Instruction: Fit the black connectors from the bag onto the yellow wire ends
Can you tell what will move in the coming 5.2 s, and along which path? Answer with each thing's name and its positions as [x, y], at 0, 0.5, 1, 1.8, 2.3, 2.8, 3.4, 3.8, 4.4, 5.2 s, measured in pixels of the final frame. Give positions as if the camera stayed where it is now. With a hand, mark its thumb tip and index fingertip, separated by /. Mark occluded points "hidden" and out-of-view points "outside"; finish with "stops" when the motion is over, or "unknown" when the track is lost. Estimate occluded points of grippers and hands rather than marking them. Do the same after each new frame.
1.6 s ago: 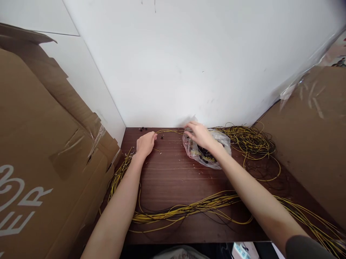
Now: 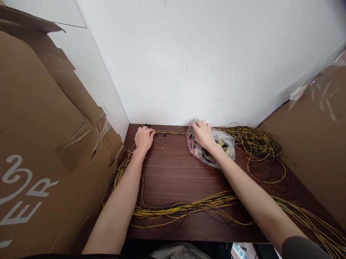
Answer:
small black connector: [165, 135] [165, 135] [165, 135] [165, 135] [165, 135] [169, 138] [205, 156] [211, 154] hidden hidden
left hand: [154, 131]/[155, 133] [155, 131]/[158, 128] [164, 135]/[165, 135] [157, 136]/[163, 133] [161, 136]/[166, 134] [168, 138]/[171, 139] [205, 153]/[209, 153] [200, 156]/[204, 157] [155, 148]/[158, 143] [174, 152]/[175, 153]
right hand: [197, 131]/[191, 129] [193, 133]/[189, 131] [190, 137]/[188, 138] [196, 156]/[192, 155] [192, 166]/[186, 165] [193, 167]/[187, 167] [204, 151]/[204, 152] [209, 149]/[207, 151] [214, 147]/[211, 142] [195, 171]/[185, 162]

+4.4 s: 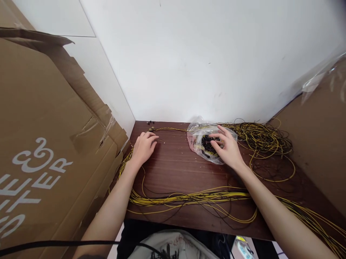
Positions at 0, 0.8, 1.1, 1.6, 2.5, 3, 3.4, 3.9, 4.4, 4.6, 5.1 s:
yellow and black wire pair: hidden [175, 148] [180, 150] [183, 150] [182, 151] [190, 144] [183, 149] [186, 152] [195, 146] [186, 154] [188, 152]
left hand: [156, 142]/[159, 138] [172, 146]/[174, 147] [177, 151]/[180, 151] [177, 152]/[179, 151] [177, 151]/[178, 153] [176, 149]/[177, 153] [178, 153]/[179, 156] [178, 154]/[179, 158] [177, 153]/[179, 157] [179, 154]/[180, 158] [181, 157]/[181, 161]
right hand: [212, 142]/[209, 137] [190, 163]/[180, 155] [189, 163]/[179, 155] [193, 152]/[187, 151] [189, 157]/[186, 159] [229, 131]/[222, 135] [193, 156]/[185, 146] [195, 151]/[191, 153] [210, 141]/[205, 137] [193, 154]/[188, 145] [198, 149]/[195, 153]

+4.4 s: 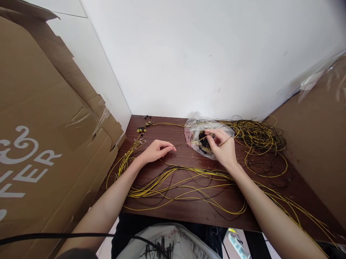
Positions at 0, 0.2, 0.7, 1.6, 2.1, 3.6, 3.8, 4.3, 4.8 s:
yellow and black wire pair: [192, 142] [182, 150] [185, 147] [187, 145] [187, 149] [187, 155] [187, 153] [206, 121] [219, 125]
left hand: [174, 149]/[175, 152] [175, 150]/[176, 154] [177, 153]/[178, 156] [180, 152]/[181, 157] [185, 161]/[184, 168] [188, 163]/[189, 164] [188, 165]/[189, 166] [188, 165]/[190, 166] [187, 161]/[189, 162]
right hand: [207, 137]/[203, 133] [190, 150]/[186, 140] [195, 144]/[192, 149] [199, 144]/[197, 127] [195, 144]/[191, 146] [184, 156]/[185, 159] [184, 150]/[185, 154] [208, 116]/[210, 121] [221, 120]/[222, 123]

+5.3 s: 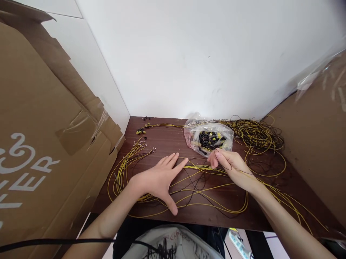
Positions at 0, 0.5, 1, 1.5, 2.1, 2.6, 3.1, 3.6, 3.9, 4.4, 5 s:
yellow and black wire pair: [209, 158] [197, 188] [227, 190] [229, 145] [194, 145] [197, 135] [196, 128] [196, 127] [233, 144] [233, 142] [192, 149]
long bundle of yellow and black wires: [191, 168] [187, 173] [195, 178] [194, 181] stops
left hand: [177, 211]/[187, 158] [182, 178]/[189, 161] [179, 178]/[179, 181] [189, 173]/[192, 166] [189, 145]/[190, 148] [177, 135]/[177, 136] [162, 130]/[161, 131] [168, 132]/[166, 129] [160, 129]/[157, 128] [139, 127]/[135, 127] [193, 153]/[192, 162]
right hand: [215, 155]/[215, 169] [192, 177]/[189, 167] [215, 178]/[217, 180] [230, 146]/[229, 146] [198, 144]/[196, 142] [219, 131]/[214, 133] [240, 125]/[234, 127] [230, 127]/[224, 127] [255, 120]/[250, 122] [265, 120]/[259, 121] [196, 149]/[191, 146]

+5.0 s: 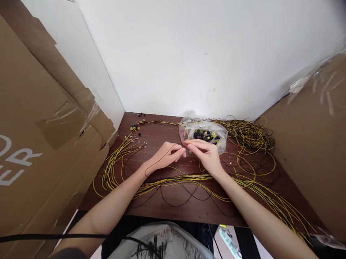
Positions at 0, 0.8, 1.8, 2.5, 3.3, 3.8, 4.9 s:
yellow and black wire pair: [185, 147] [186, 148] [198, 143] [182, 145] [186, 147] stops
left hand: [186, 151]/[185, 159] [187, 156]/[187, 164] [187, 155]/[188, 157] [179, 140]/[180, 140] [185, 146]/[184, 147] [184, 145]/[182, 144] [185, 150]/[187, 150]
right hand: [189, 147]/[184, 144] [190, 144]/[187, 148] [210, 131]/[206, 132] [187, 152]/[181, 150] [192, 147]/[188, 141] [185, 150]/[187, 155] [187, 149]/[185, 149]

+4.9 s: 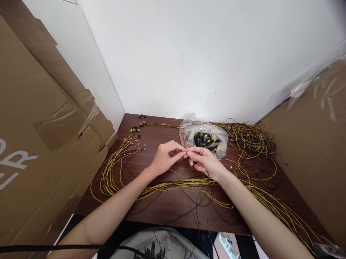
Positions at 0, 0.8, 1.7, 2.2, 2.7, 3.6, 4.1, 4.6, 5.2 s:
left hand: [186, 153]/[187, 154] [184, 147]/[184, 147] [184, 148]/[184, 147] [185, 150]/[183, 142] [184, 150]/[184, 141] [183, 148]/[181, 138] [185, 149]/[183, 142] [184, 147]/[182, 144] [183, 147]/[181, 146]

